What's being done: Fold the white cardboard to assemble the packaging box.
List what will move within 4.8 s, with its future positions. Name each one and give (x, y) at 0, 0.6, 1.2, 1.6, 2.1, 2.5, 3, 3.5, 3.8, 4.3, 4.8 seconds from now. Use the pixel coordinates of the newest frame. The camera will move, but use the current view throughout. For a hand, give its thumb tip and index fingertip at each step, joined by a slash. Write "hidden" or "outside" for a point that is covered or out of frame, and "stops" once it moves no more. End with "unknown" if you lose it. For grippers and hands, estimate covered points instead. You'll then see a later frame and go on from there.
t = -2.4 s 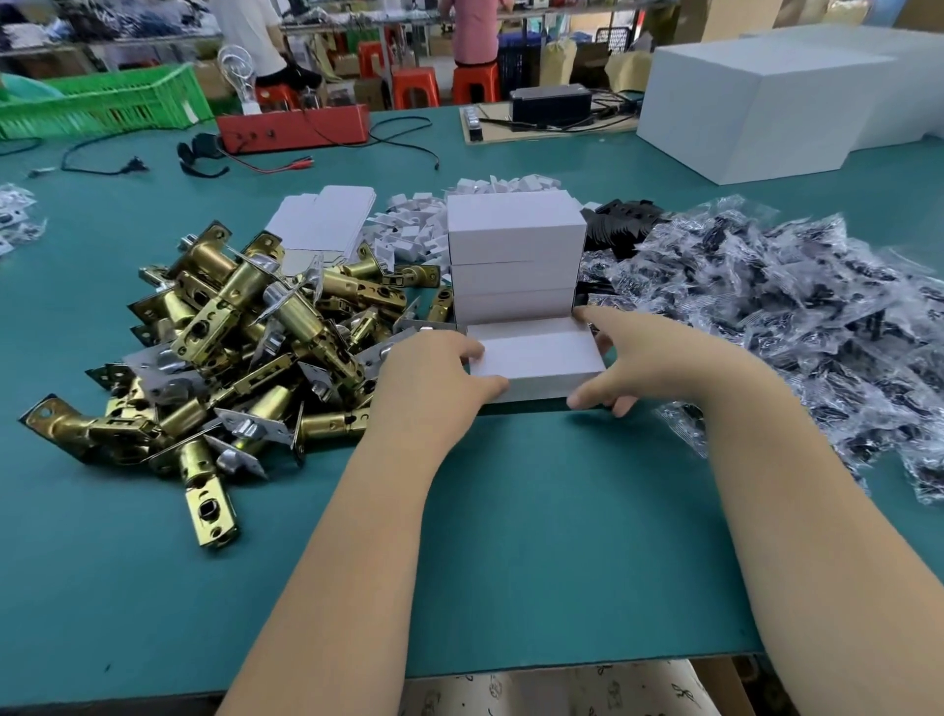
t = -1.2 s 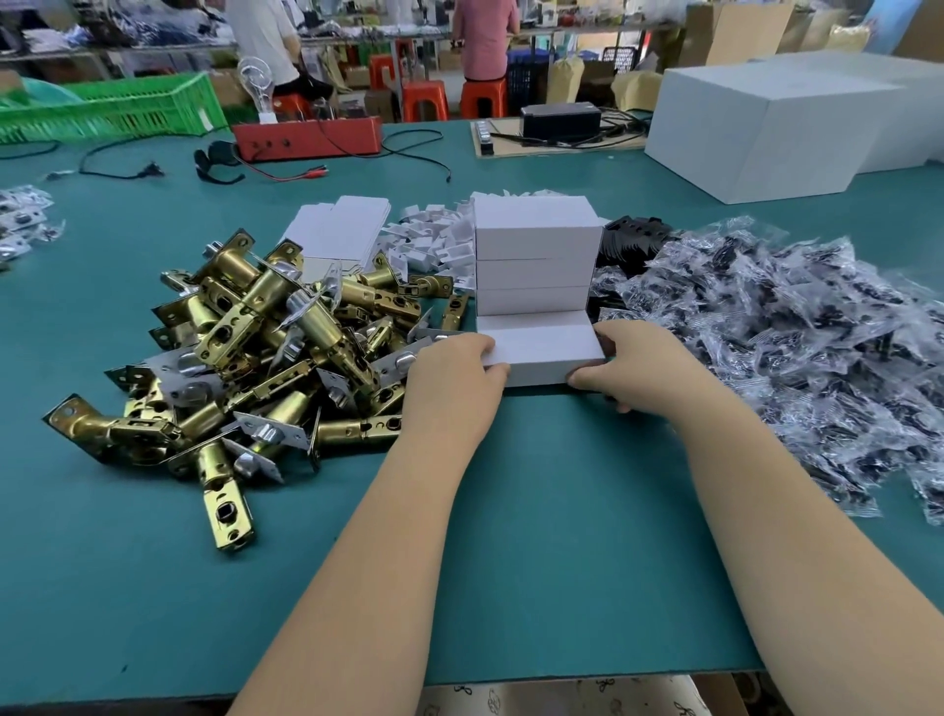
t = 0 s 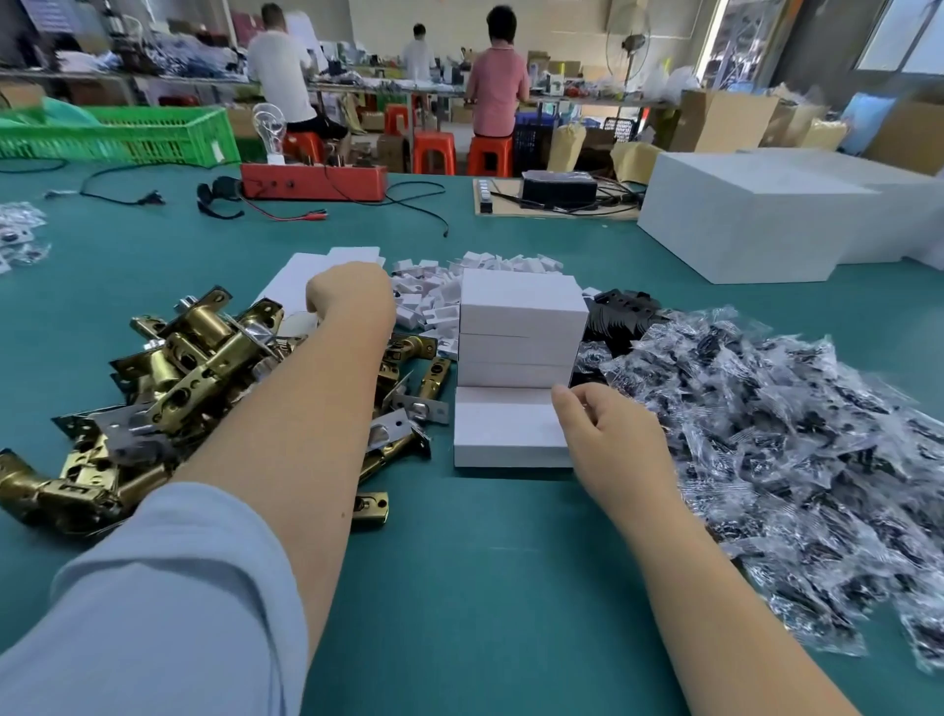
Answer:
white folding carton: (336, 270) (471, 164) (528, 413) (565, 435) (591, 411) (580, 416) (587, 415) (583, 416) (572, 427) (576, 443) (543, 477)
left hand: (354, 320)/(359, 308) (377, 177)/(393, 142) (565, 480)/(523, 395) (602, 530)/(563, 410) (584, 505)/(496, 360) (548, 500)/(513, 361) (563, 504)/(528, 366) (561, 461)/(509, 371) (541, 445)/(496, 375) (560, 438)/(535, 382) (520, 399)/(475, 475)
right hand: (556, 385)/(559, 417) (554, 374)/(546, 361) (544, 443)/(529, 403) (548, 481)/(522, 405) (560, 425)/(566, 417) (589, 437)/(638, 366) (603, 438)/(658, 363) (596, 442)/(652, 359) (610, 442)/(628, 404) (591, 423)/(578, 431) (602, 406)/(600, 472)

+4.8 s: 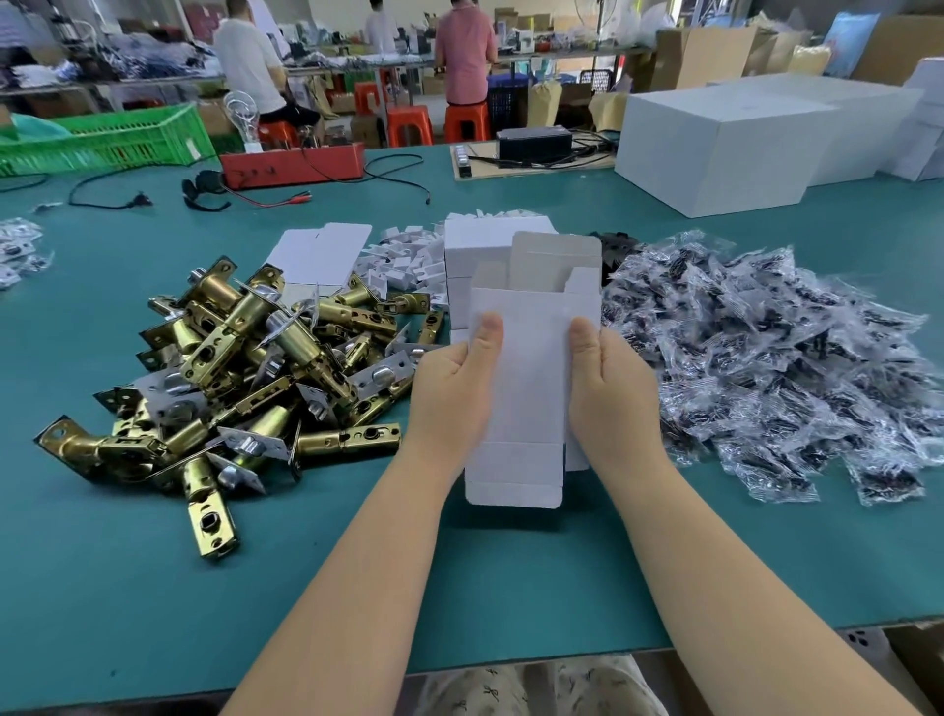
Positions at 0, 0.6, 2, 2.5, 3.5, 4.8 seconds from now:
white folding carton: (525, 372) (511, 364) (566, 440) (543, 299) (549, 321) (543, 327)
left hand: (501, 313)/(471, 388) (465, 309)/(457, 257) (494, 310)/(548, 342) (462, 322)/(443, 269) (450, 298)/(472, 278) (478, 333)/(483, 339)
right hand: (577, 319)/(580, 376) (526, 346)/(518, 299) (532, 353)/(532, 334) (645, 288)/(589, 287) (591, 327)/(580, 315) (607, 315)/(613, 270)

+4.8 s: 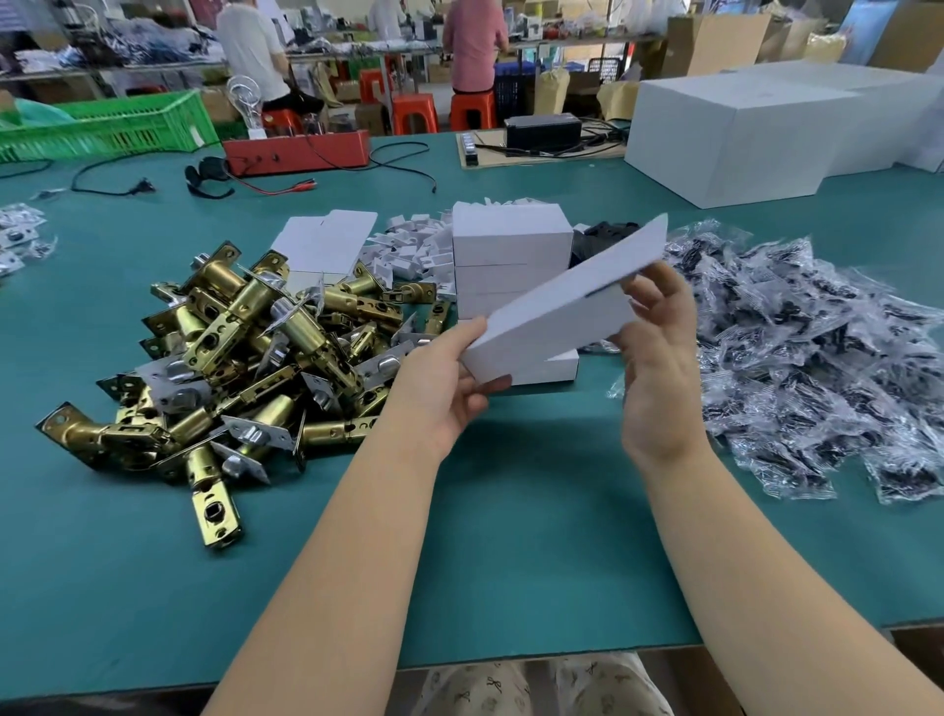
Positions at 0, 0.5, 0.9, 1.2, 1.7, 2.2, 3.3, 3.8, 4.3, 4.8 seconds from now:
white folding carton: (555, 317) (545, 309) (494, 357) (505, 354) (521, 361) (527, 369) (521, 369) (520, 366) stops
golden door latch: (310, 335) (310, 335) (310, 335) (310, 335) (310, 335) (310, 335) (310, 335) (310, 335) (303, 335) (315, 257)
left hand: (487, 323)/(491, 330) (478, 308)/(490, 356) (443, 286)/(491, 293) (435, 306)/(455, 256) (471, 305)/(474, 361) (474, 309)/(456, 242) (475, 299)/(492, 323) (480, 289)/(501, 304) (356, 392)/(361, 316) (368, 225)/(381, 231)
right hand: (622, 305)/(629, 259) (527, 354)/(612, 245) (493, 395)/(520, 275) (517, 358)/(548, 289) (551, 329)/(564, 320) (574, 328)/(575, 259) (508, 346)/(518, 332) (511, 357)/(525, 338) (517, 351)/(530, 336) (514, 357)/(532, 346)

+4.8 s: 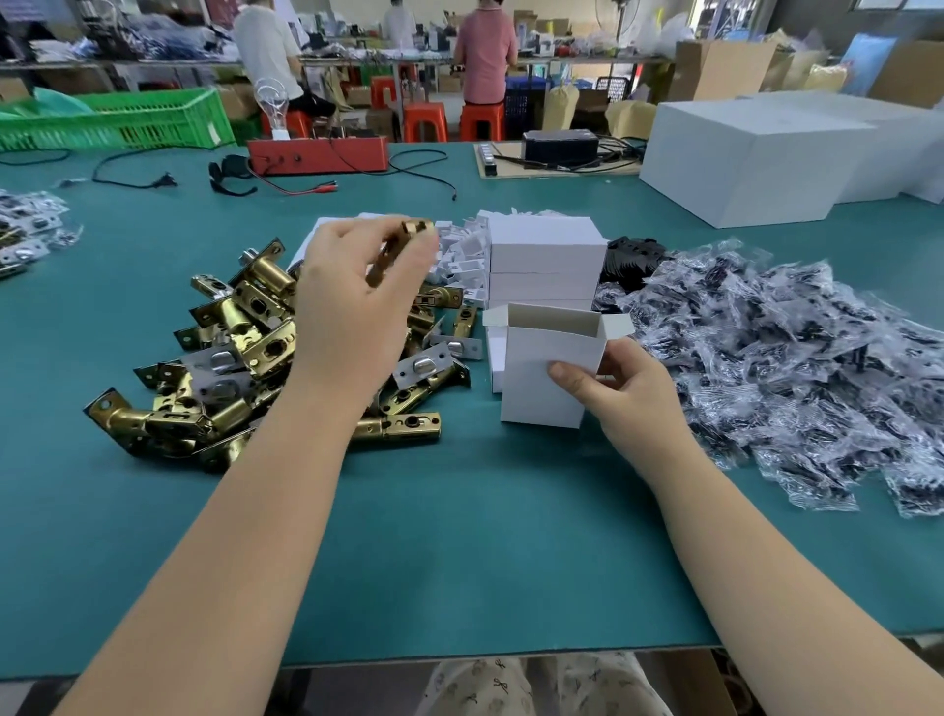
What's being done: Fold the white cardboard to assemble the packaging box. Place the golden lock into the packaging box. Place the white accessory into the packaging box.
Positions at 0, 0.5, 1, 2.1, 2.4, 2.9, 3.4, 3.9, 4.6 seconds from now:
golden door latch: (386, 257) (574, 262) (545, 267) hidden hidden hidden hidden hidden hidden
white plastic insert: hidden hidden hidden hidden hidden hidden hidden (536, 268) (554, 290)
left hand: (429, 229)/(439, 235) (589, 214)/(600, 200) (545, 205)/(564, 210) (528, 306)/(544, 315) (474, 259)/(495, 257) (452, 272)/(458, 270) (450, 242)/(449, 251) (564, 267)/(587, 241) (527, 302)/(562, 231)
right hand: (550, 362)/(568, 352) (543, 367)/(557, 355) (544, 364)/(548, 346) (544, 360)/(545, 333) (546, 357)/(552, 339) (545, 355)/(555, 343) (548, 353)/(555, 337) stops

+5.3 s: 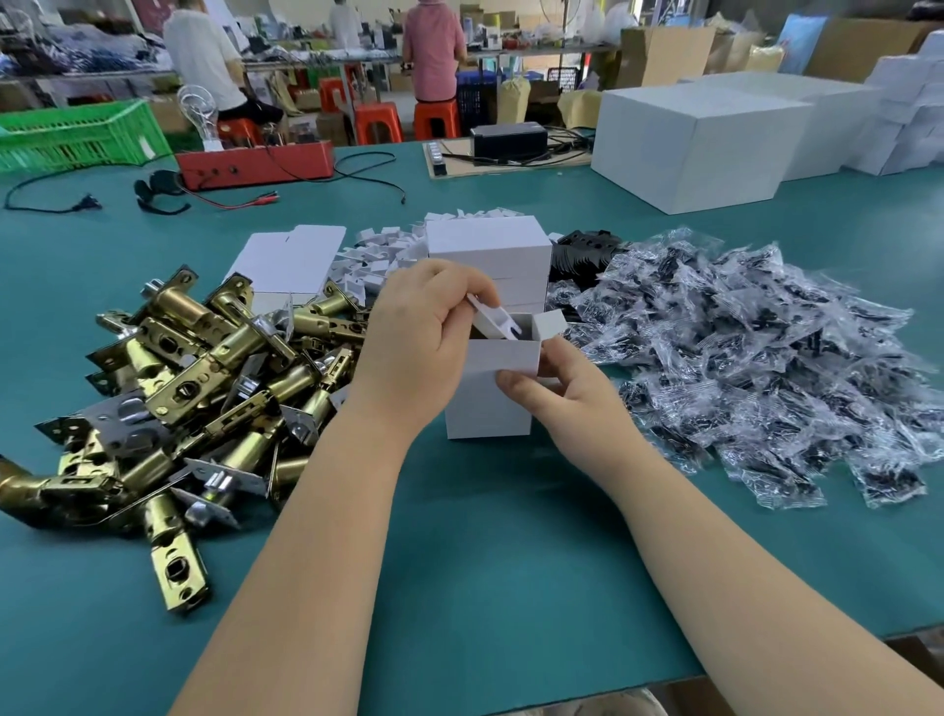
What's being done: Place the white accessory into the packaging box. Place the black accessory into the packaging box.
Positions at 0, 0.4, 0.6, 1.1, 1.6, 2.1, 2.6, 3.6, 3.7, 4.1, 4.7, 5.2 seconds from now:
black strike plate: hidden hidden hidden hidden hidden hidden (581, 247) (498, 289) (503, 293) (498, 306) (512, 285) (523, 263)
left hand: (456, 298)/(492, 305) (504, 305)/(519, 283) (523, 329)/(521, 346) (485, 307)/(504, 304) (480, 308)/(495, 312) (483, 307)/(500, 314) (482, 309)/(498, 315) (484, 293)/(509, 289) (486, 302)/(509, 287) (495, 335)/(498, 299) (509, 316)/(463, 275) (502, 289)/(507, 293)
right hand: (495, 369)/(500, 356) (498, 373)/(502, 365) (496, 371)/(513, 377) (582, 342)/(562, 331) (585, 256)/(609, 243) (596, 259)/(606, 269) (582, 231)/(595, 267) (536, 312)/(504, 299) (541, 304)/(511, 290) (521, 288)/(517, 278) (546, 284)/(529, 260) (557, 263)/(557, 241)

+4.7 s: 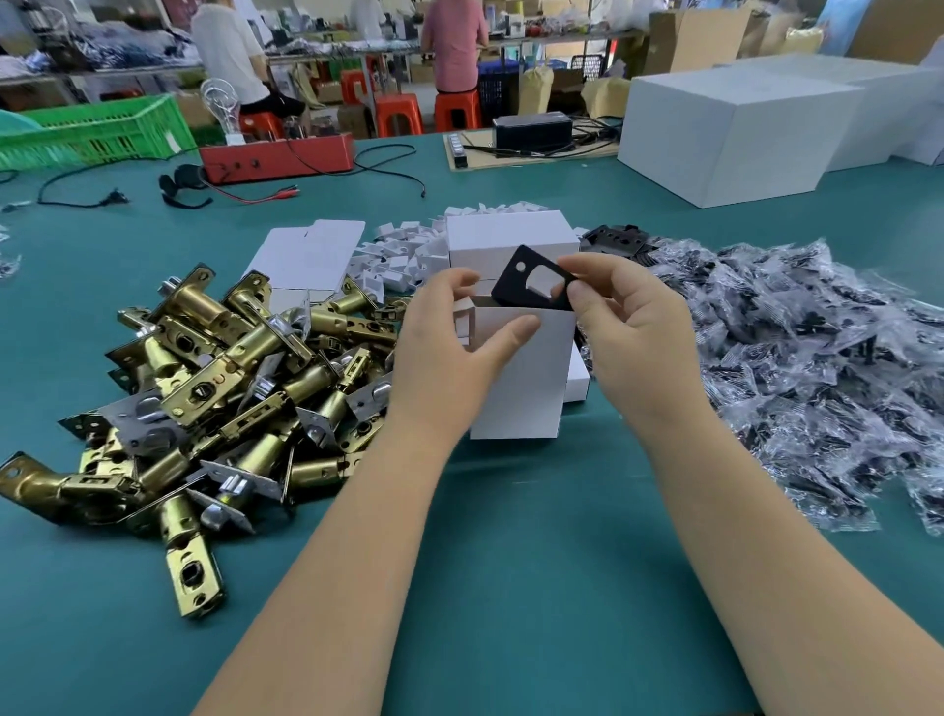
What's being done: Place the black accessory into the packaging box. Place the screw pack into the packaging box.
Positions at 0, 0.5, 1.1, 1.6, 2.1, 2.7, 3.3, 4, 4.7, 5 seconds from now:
white folding carton: (521, 372) (522, 375) (520, 375) (530, 374) (528, 399) (541, 394) (522, 410) (535, 419) stops
black strike plate: (537, 285) (549, 262) (528, 305) (552, 275) (569, 280) (539, 310) hidden hidden hidden hidden
clear bag of screws: hidden hidden hidden hidden hidden hidden hidden (628, 312) (579, 288) (532, 353)
left hand: (532, 317)/(483, 274) (526, 290)/(531, 294) (511, 293)/(519, 291) (557, 313)/(493, 292) (581, 373)/(511, 321) (596, 368)/(507, 250) (537, 376)/(521, 291) (537, 396)/(563, 339) (526, 390)/(557, 353) (528, 388)/(554, 363)
right hand: (572, 285)/(556, 259) (585, 262)/(587, 239) (534, 299)/(513, 277) (586, 270)/(596, 258) (603, 265)/(614, 255) (568, 294)/(560, 283) (627, 322)/(601, 308) (622, 309)/(607, 335) (585, 288)/(572, 254) (524, 346)/(495, 315)

